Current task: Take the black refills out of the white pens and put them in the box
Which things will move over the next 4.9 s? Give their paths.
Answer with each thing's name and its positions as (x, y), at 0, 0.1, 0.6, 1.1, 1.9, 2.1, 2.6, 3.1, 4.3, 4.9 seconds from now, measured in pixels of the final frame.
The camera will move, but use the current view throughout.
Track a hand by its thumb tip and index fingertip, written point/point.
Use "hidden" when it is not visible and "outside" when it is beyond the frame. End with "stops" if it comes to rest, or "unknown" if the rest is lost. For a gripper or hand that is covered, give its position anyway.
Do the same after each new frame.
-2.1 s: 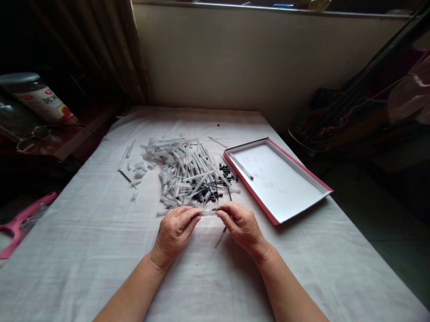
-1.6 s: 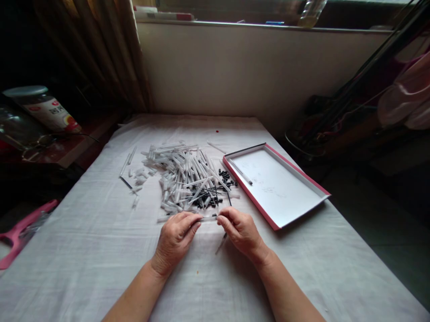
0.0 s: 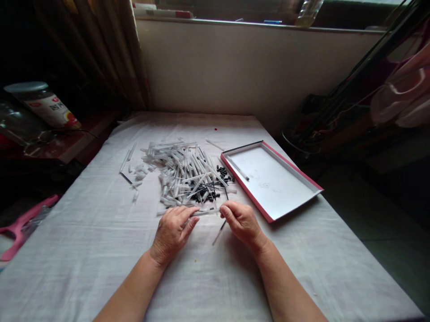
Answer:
white pen with black end: (204, 211) (206, 212) (219, 215) (240, 196) (234, 201) (215, 212) (204, 208) (200, 205) (232, 161) (230, 165)
left hand: (197, 217)/(199, 213) (195, 216)/(195, 217) (203, 215)/(201, 215) (206, 197)/(202, 196) (198, 197)/(195, 191) (188, 197)/(183, 196) (195, 200)/(193, 198) (197, 201)/(196, 202) (195, 200)/(194, 197) (196, 201)/(195, 198)
right hand: (222, 207)/(222, 219) (224, 205)/(224, 217) (217, 214)/(214, 203) (235, 201)/(230, 197) (228, 206)/(221, 200) (220, 216)/(213, 211) (216, 216)/(210, 215) (212, 217)/(205, 215) (235, 166)/(232, 168) (233, 167)/(230, 167)

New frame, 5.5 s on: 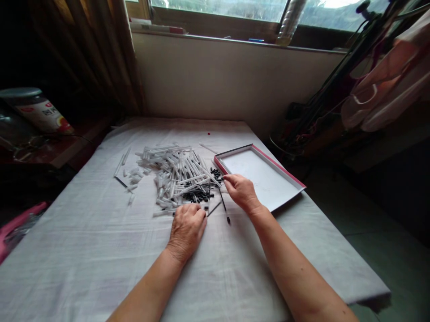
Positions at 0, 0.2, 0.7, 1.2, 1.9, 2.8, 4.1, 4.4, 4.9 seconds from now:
white pen with black end: (210, 180) (205, 186) (194, 206) (180, 205) (196, 213) (199, 209) (201, 214) (202, 214) (206, 204)
black refill with end plug: (224, 206) (224, 206) (224, 206) (225, 199) (230, 190) (208, 203) hidden hidden hidden
left hand: (205, 217)/(205, 217) (196, 209)/(196, 209) (188, 204)/(189, 199) (188, 204)/(190, 204) (199, 216)/(203, 203) (199, 214)/(199, 210) (202, 219)/(202, 215) (202, 218)/(203, 214) (191, 210)/(190, 218)
right hand: (225, 181)/(222, 178) (220, 186)/(221, 186) (209, 209)/(206, 210) (227, 202)/(220, 201) (227, 192)/(225, 192) (213, 211)/(210, 193) (212, 211)/(212, 215) (212, 211)/(211, 214) (224, 202)/(222, 200)

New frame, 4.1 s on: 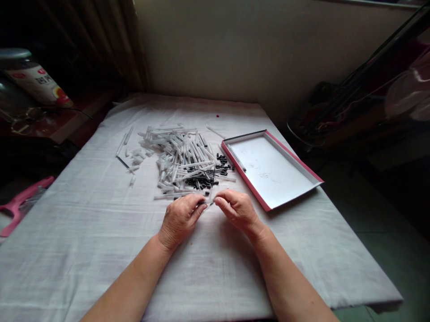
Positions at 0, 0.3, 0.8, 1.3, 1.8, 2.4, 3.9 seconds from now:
white pen with black end: (204, 201) (204, 202) (207, 192) (210, 193) (215, 200) (216, 195) (208, 192)
left hand: (204, 206)/(204, 202) (204, 205)/(205, 201) (193, 196)/(191, 204) (194, 195)/(192, 199) (180, 189)/(179, 190) (182, 201)/(183, 199) (197, 195)/(191, 195)
right hand: (215, 199)/(215, 203) (215, 200)/(214, 202) (229, 191)/(227, 188) (230, 185)/(230, 192) (221, 201)/(216, 202) (223, 198)/(219, 199) (213, 203)/(207, 204)

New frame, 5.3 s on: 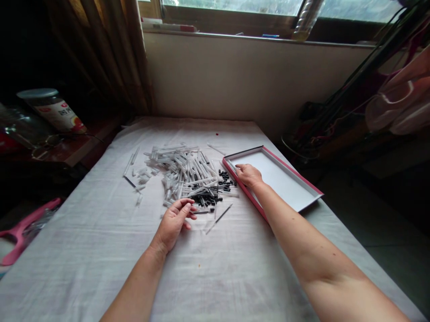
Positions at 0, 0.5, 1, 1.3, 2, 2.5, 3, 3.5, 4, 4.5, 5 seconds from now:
translucent white pen: (208, 180) (209, 181) (202, 181) (203, 204) (196, 206) (185, 203) (187, 204) (203, 211) (200, 205) (203, 207) (205, 208)
thin black refill: hidden hidden hidden hidden (220, 193) (226, 193) (223, 196) (208, 207) hidden hidden hidden
small black end plug: hidden hidden hidden hidden hidden hidden hidden hidden (212, 205) (221, 201) (218, 203)
left hand: (195, 204)/(193, 203) (190, 201)/(189, 201) (187, 200)/(186, 200) (198, 212)/(199, 202) (194, 209)/(195, 205) (186, 205)/(187, 201) (187, 206)/(189, 202) (199, 214)/(200, 209) (194, 210)/(195, 205) (196, 212)/(197, 207) (197, 213)/(199, 208)
right hand: (237, 169)/(235, 168) (225, 182)/(220, 179) (216, 181)/(213, 179) (214, 204)/(209, 204) (231, 196)/(228, 196) (245, 188)/(242, 190) (241, 190)/(239, 193) (215, 209)/(210, 194) (213, 210)/(210, 209) (222, 203)/(219, 200) (220, 206)/(215, 202)

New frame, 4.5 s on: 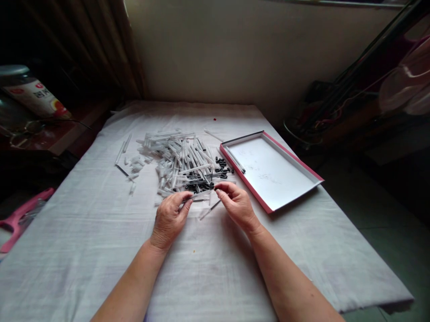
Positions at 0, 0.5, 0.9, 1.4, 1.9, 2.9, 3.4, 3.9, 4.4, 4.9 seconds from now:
small black end plug: (216, 189) (212, 192) (215, 196) (214, 197) (215, 197) (215, 197) (221, 190) hidden hidden hidden
left hand: (189, 200)/(191, 196) (191, 202)/(194, 197) (194, 203)/(196, 199) (193, 203)/(195, 199) (193, 203)/(195, 199) (193, 203)/(195, 199) (194, 202)/(191, 203) stops
right hand: (217, 191)/(214, 188) (214, 194)/(210, 191) (215, 192)/(217, 204) (215, 195)/(213, 200) (216, 196)/(213, 198) (216, 198)/(214, 199) (222, 194)/(219, 189) (221, 193)/(222, 201) (220, 191)/(226, 207) (204, 207)/(200, 199)

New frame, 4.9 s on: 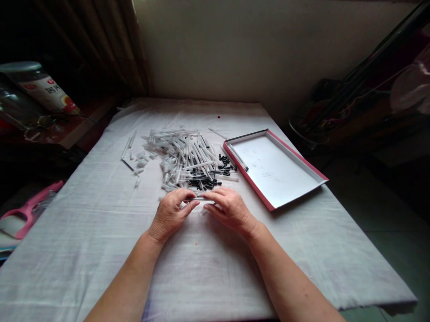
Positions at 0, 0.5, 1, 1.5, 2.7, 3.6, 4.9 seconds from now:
translucent white pen: (202, 199) (217, 185) (217, 186) (216, 187) (205, 194) (203, 195) (236, 152)
left hand: (196, 200)/(193, 197) (192, 191)/(193, 185) (193, 194)/(193, 192) (193, 195)/(194, 192) (194, 190)/(190, 187) (198, 190)/(194, 190) (196, 189)/(195, 188)
right hand: (206, 202)/(203, 194) (223, 189)/(218, 187) (223, 190)/(218, 187) (222, 191)/(217, 188) (212, 199)/(207, 198) (209, 199)/(204, 199) (240, 155)/(237, 152)

